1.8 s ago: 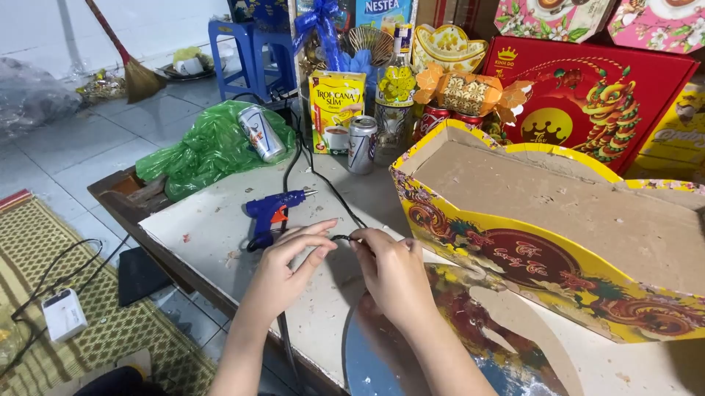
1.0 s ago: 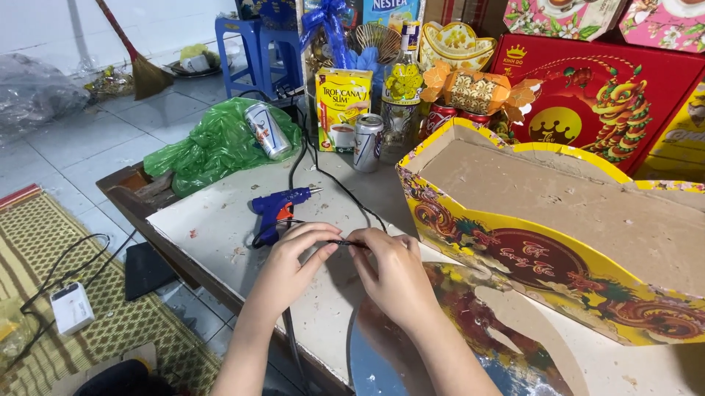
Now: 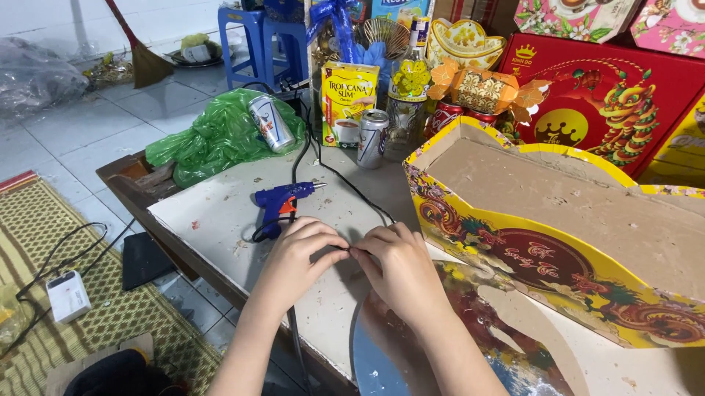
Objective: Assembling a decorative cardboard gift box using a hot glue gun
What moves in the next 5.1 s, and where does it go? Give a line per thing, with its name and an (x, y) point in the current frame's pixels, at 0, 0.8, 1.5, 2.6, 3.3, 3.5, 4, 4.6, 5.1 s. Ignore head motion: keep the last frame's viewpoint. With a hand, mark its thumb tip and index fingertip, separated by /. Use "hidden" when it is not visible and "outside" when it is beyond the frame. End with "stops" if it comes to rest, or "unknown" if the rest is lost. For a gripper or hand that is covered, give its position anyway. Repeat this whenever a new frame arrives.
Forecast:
black power cord: (349, 250) (343, 249) (347, 251) (343, 256) (344, 251) (342, 252) (346, 249) (364, 234) (380, 217)
left hand: (344, 250)/(345, 247) (330, 253)/(329, 251) (341, 255)/(322, 255) (339, 259)/(321, 261) (324, 259)/(315, 266) (332, 257)/(313, 268) (339, 248)/(316, 261) (353, 233)/(356, 228) (371, 221)/(374, 211)
right hand: (361, 258)/(357, 251) (393, 281)/(367, 263) (365, 251)/(363, 248) (346, 265)/(350, 267) (386, 297)/(371, 277) (357, 260)/(364, 262) (354, 256)/(348, 254) (364, 246)/(365, 235) (388, 226)/(387, 218)

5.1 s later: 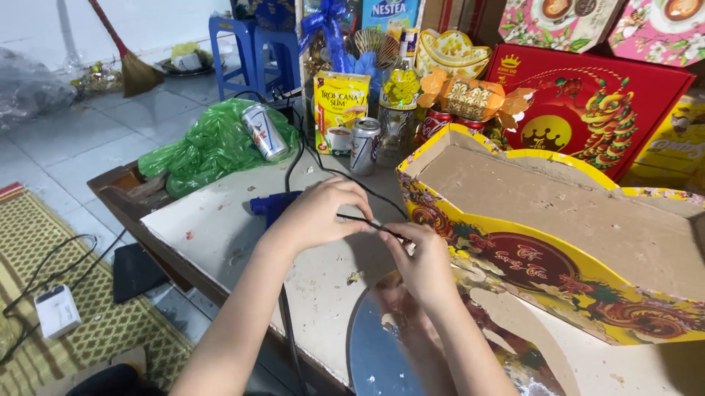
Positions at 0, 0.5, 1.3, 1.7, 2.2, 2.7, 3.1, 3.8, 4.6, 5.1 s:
black power cord: (374, 225) (374, 233) (374, 240) (369, 237) (373, 238) (374, 238) (372, 241) (370, 243) (380, 238) (379, 239)
left hand: (366, 229)/(368, 219) (368, 237)/(369, 232) (370, 244)/(364, 239) (368, 243)/(363, 240) (367, 242)/(363, 238) (370, 247)/(365, 240) (367, 246)/(365, 240) (370, 249)/(367, 245) (369, 240)/(377, 231) (373, 242)/(380, 228)
right hand: (382, 233)/(381, 226) (385, 239)/(382, 232) (381, 246)/(377, 241) (379, 244)/(373, 240) (377, 240)/(374, 238) (376, 242)/(371, 238) (381, 243)/(374, 239) (376, 246)/(374, 243) (380, 240)/(379, 239) (381, 240)/(379, 238)

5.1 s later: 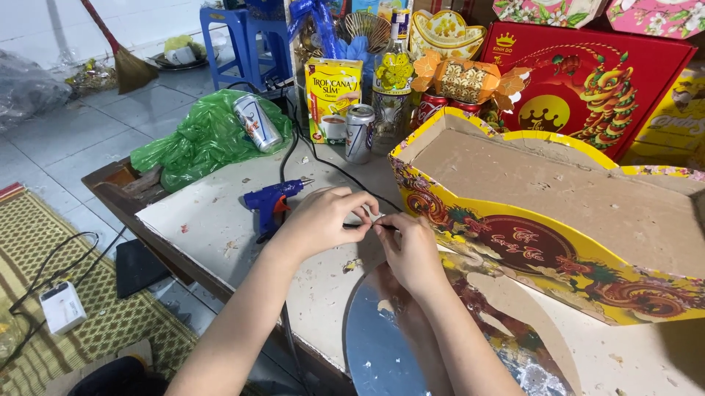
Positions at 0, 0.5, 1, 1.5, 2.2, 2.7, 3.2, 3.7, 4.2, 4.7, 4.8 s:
black power cord: (373, 225) (371, 223) (372, 226) (371, 225) (373, 230) (370, 234) (366, 216) (362, 220) stops
left hand: (367, 229)/(373, 214) (368, 225)/(363, 216) (365, 225)/(368, 214) (364, 216)/(374, 207) (370, 213)/(380, 206) (370, 208)/(376, 204) (371, 187)/(372, 203) (374, 201)/(379, 202) (373, 206)/(381, 208) (374, 211)/(384, 215) (374, 212)/(384, 215)
right hand: (376, 227)/(374, 226) (377, 228)/(375, 225) (375, 229)/(373, 226) (374, 228)/(371, 224) (366, 232)/(366, 230) (356, 236)/(356, 233) (374, 222)/(371, 216) (365, 228)/(365, 219) (362, 231)/(361, 220) (361, 235)/(364, 229) (361, 234)/(364, 228)

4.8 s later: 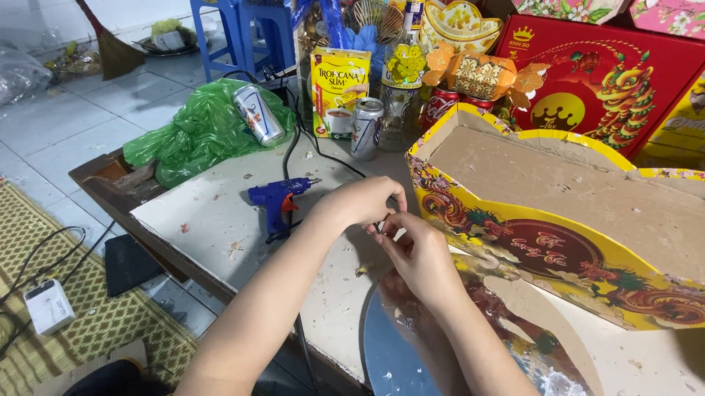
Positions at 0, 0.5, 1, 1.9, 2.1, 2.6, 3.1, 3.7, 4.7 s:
left hand: (392, 214)/(401, 217) (389, 213)/(397, 217) (386, 214)/(396, 218) (379, 220)/(394, 228) stops
right hand: (380, 238)/(383, 232) (378, 239)/(380, 230) (379, 254)/(378, 248) (378, 245)/(381, 239) (380, 247)/(381, 240) (377, 255)/(380, 248) (378, 250)/(379, 235) stops

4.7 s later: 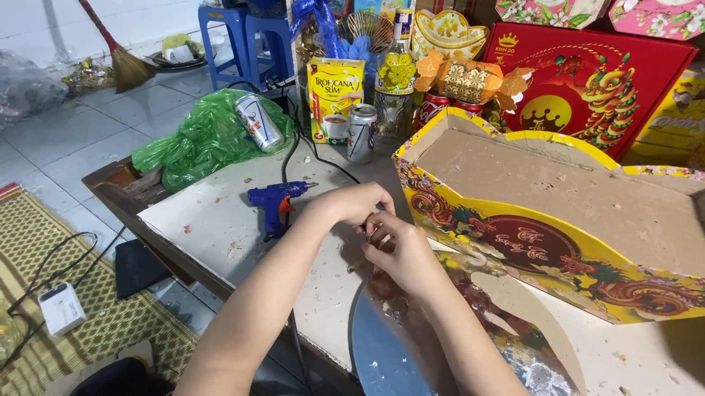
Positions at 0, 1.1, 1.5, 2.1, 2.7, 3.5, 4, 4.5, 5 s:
black power cord: (368, 235) (363, 230) (364, 228) (372, 228) (367, 227) (368, 229) (379, 212) (388, 219) (381, 215)
left hand: (373, 218)/(389, 221) (370, 211)/(382, 211) (376, 215)/(383, 214) (378, 194)/(395, 207) (382, 201)/(396, 206) (379, 201)/(391, 202) (390, 197)/(392, 191) (383, 225)/(387, 214) (385, 209)/(387, 211)
right hand: (365, 249)/(366, 233) (359, 254)/(368, 248) (365, 244)/(366, 224) (373, 239)/(373, 224) (374, 227)/(370, 230) (378, 231)/(373, 231) (390, 222)/(385, 219) stops

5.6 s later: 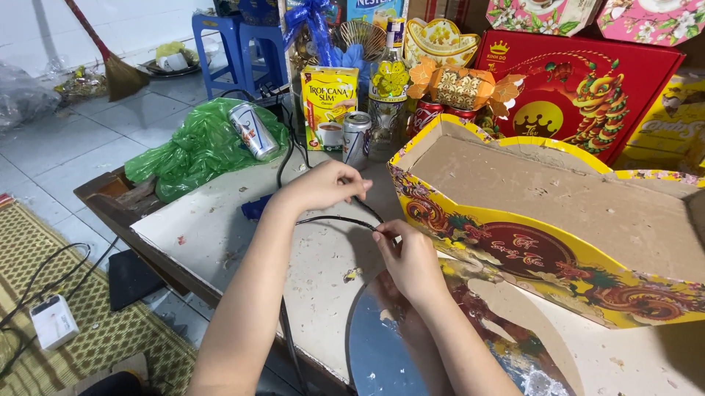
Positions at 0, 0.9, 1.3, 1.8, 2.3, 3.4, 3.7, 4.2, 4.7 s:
black power cord: (369, 227) (375, 232) (372, 233) (375, 234) (373, 237) (360, 239) stops
left hand: (366, 188)/(366, 196) (368, 231)/(372, 225) (361, 245)/(365, 232) (365, 244)/(363, 235) (367, 244)/(364, 237) (359, 244)/(358, 230) (355, 241)/(355, 233) (353, 232)/(351, 231) (354, 231)/(353, 230)
right hand: (377, 235)/(377, 233) (378, 239)/(378, 235) (377, 240)/(376, 234) (376, 241)/(377, 235) (375, 243)/(373, 239) (366, 244)/(361, 240) (366, 241)/(363, 237) stops

